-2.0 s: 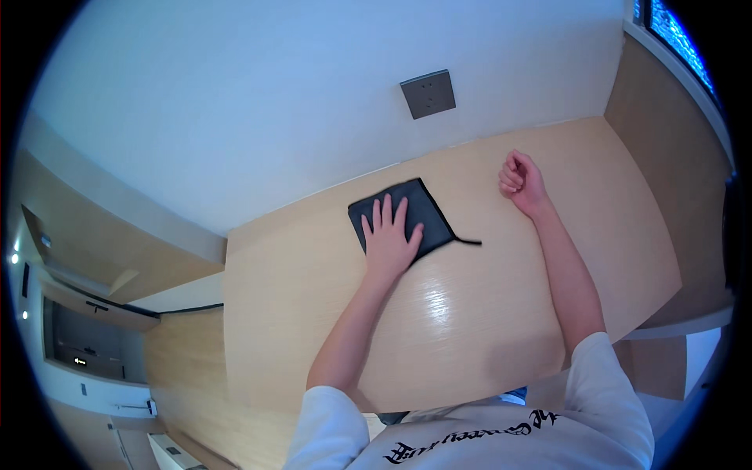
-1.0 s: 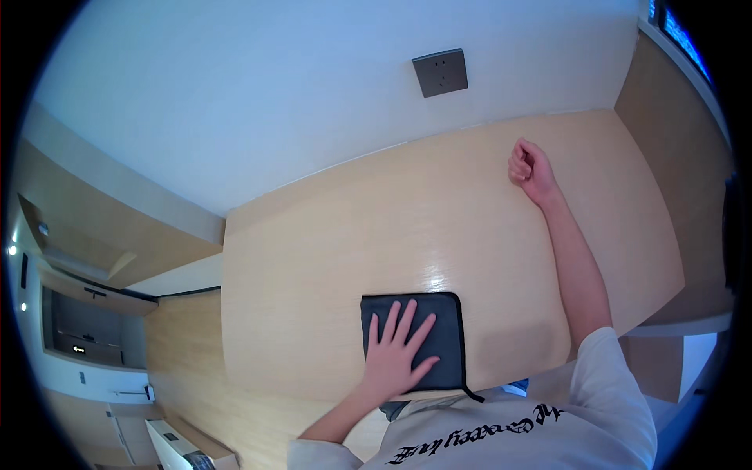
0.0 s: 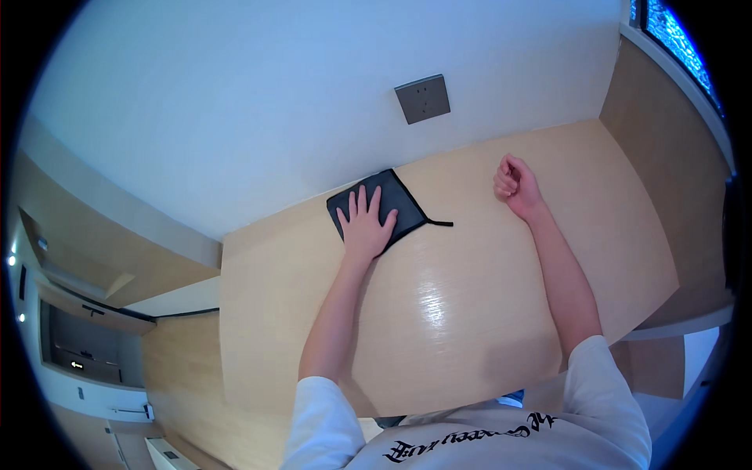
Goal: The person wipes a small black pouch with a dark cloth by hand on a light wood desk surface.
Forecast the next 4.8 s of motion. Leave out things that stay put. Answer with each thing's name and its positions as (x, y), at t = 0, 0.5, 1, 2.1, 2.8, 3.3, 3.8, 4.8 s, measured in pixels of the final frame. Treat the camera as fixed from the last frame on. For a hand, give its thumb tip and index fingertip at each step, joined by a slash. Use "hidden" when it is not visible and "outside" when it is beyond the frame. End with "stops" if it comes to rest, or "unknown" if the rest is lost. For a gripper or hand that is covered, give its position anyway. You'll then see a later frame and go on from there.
dark gray cloth with black trim: (376, 211) (397, 318) (406, 377) (374, 217) (367, 215) (390, 318) (401, 365) (394, 200)
left hand: (394, 214)/(376, 188) (418, 332)/(403, 292) (434, 400)/(418, 361) (389, 218)/(378, 191) (385, 214)/(364, 192) (408, 333)/(394, 294) (424, 379)/(414, 340) (414, 201)/(397, 175)

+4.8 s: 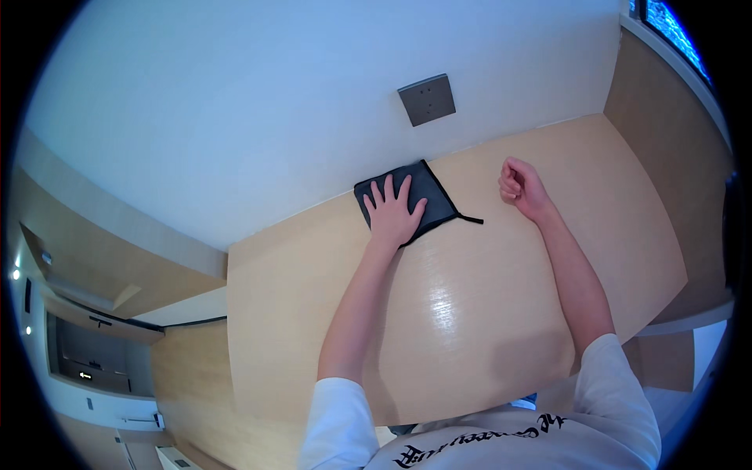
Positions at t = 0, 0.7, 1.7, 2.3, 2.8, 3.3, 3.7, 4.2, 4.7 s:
dark gray cloth with black trim: (404, 202) (445, 301) (458, 290) (444, 187) (459, 232) (471, 363) (479, 340) (470, 236) (453, 197)
left hand: (424, 203)/(406, 177) (463, 316)/(452, 274) (478, 306)/(476, 262) (468, 189)/(449, 163) (479, 244)/(465, 207) (489, 386)/(492, 343) (495, 361)/(503, 317) (492, 243)/(481, 205) (450, 200)/(440, 174)
right hand: (509, 160)/(511, 176) (509, 159)/(512, 174) (507, 159)/(510, 177) (506, 161)/(510, 177) (510, 154)/(512, 171) (510, 153)/(512, 170) (511, 154)/(513, 172) (515, 153)/(516, 171) (468, 194)/(467, 179)

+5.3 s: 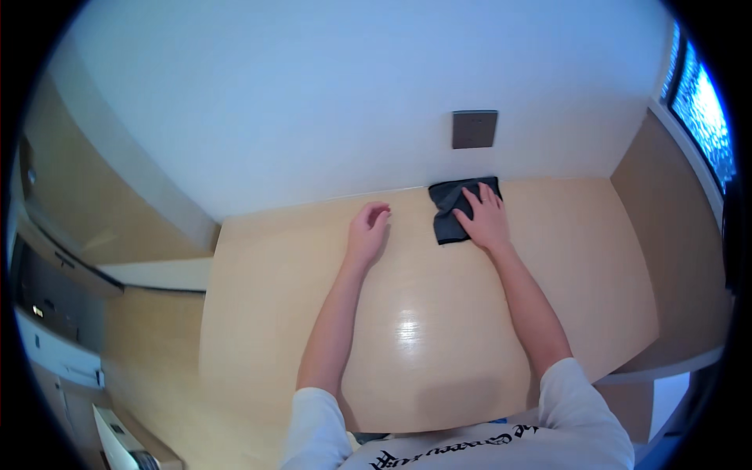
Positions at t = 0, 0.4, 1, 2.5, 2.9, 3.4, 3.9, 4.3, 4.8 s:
dark gray cloth with black trim: (464, 208) (466, 209) (466, 210) (457, 271) (447, 202) (447, 223) (457, 349) (450, 372) (442, 257)
left hand: (384, 212)/(386, 205) (395, 216)/(395, 211) (395, 217)/(395, 213) (405, 222)/(395, 203) (406, 223)/(395, 205) (403, 217)/(394, 199) (403, 217)/(394, 200) (402, 220)/(391, 201) (394, 211)/(388, 199)
right hand: (455, 211)/(466, 188) (468, 206)/(472, 197) (453, 213)/(460, 193) (439, 272)/(457, 263) (431, 200)/(449, 188) (429, 238)/(439, 211) (437, 383)/(440, 353) (429, 405)/(431, 366) (414, 274)/(432, 234)

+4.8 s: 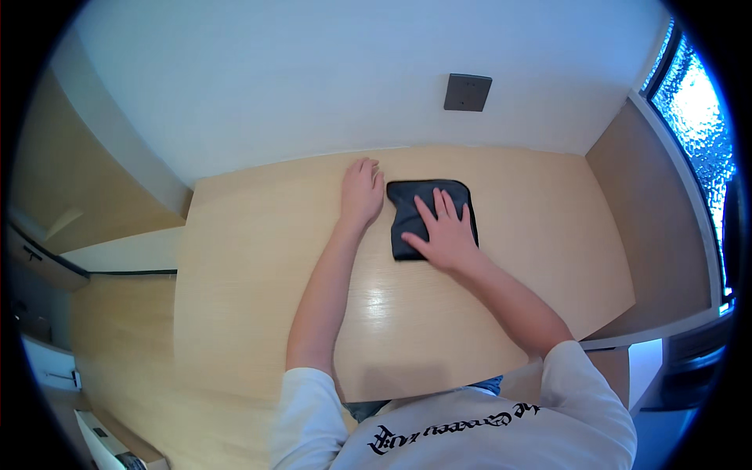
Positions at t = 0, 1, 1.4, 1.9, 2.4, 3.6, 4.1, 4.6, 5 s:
dark gray cloth with black trim: (431, 220) (421, 196) (428, 238) (440, 347) hidden (407, 189) (432, 296) (434, 338) (413, 264)
right hand: (404, 237)/(421, 197) (399, 215)/(403, 183) (415, 257)/(417, 225) (434, 377)/(425, 345) unknown

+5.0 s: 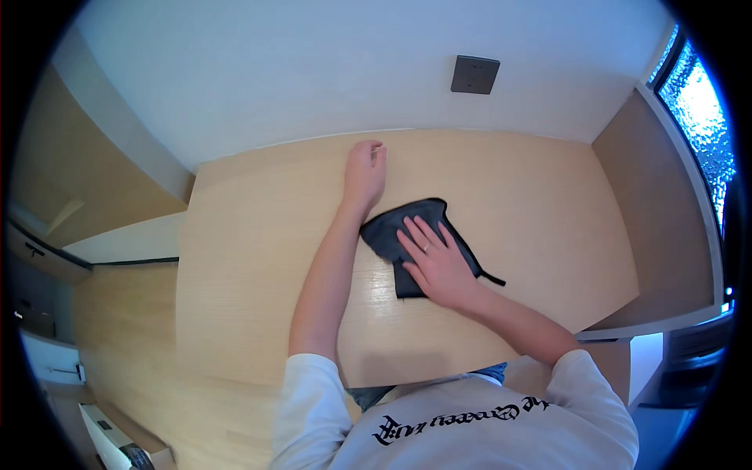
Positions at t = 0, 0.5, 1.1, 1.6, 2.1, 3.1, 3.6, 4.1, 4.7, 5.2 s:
dark gray cloth with black trim: (418, 247) (409, 170) (408, 173) (442, 265) (449, 297) (422, 156) (423, 163) (456, 260) (455, 305) (434, 171)
left hand: (382, 148)/(378, 144) (380, 155)/(375, 147) (370, 157)/(371, 143) (376, 156)/(377, 149) (379, 155)/(380, 159) (377, 162)/(377, 162) (378, 156)/(379, 155) (379, 160)/(381, 157) stops
right hand: (407, 267)/(403, 234) (387, 177)/(390, 153) (396, 182)/(400, 160) (428, 285)/(427, 252) (439, 322)/(436, 289) (399, 158)/(413, 135) (403, 171)/(414, 146) (443, 279)/(445, 245) (449, 333)/(440, 299) (421, 178)/(423, 156)

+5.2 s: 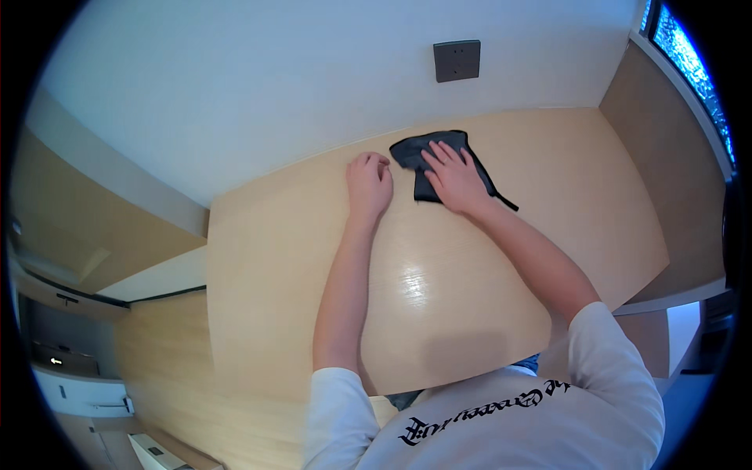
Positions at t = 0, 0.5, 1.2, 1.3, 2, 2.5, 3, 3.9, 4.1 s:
dark gray cloth with black trim: (439, 166) (436, 145) (445, 168) (449, 181) (424, 145) (415, 107) (423, 119) (459, 179) (446, 152)
left hand: (382, 168)/(384, 163) (380, 164)/(381, 162) (375, 119)/(377, 117) stops
right hand: (427, 176)/(426, 153) (423, 154)/(423, 135) (442, 186)/(435, 160) (446, 203)/(437, 176) (420, 155)/(413, 138) (405, 108)/(408, 97) (418, 126)/(419, 114) (458, 195)/(449, 171) (444, 162)/(437, 143)

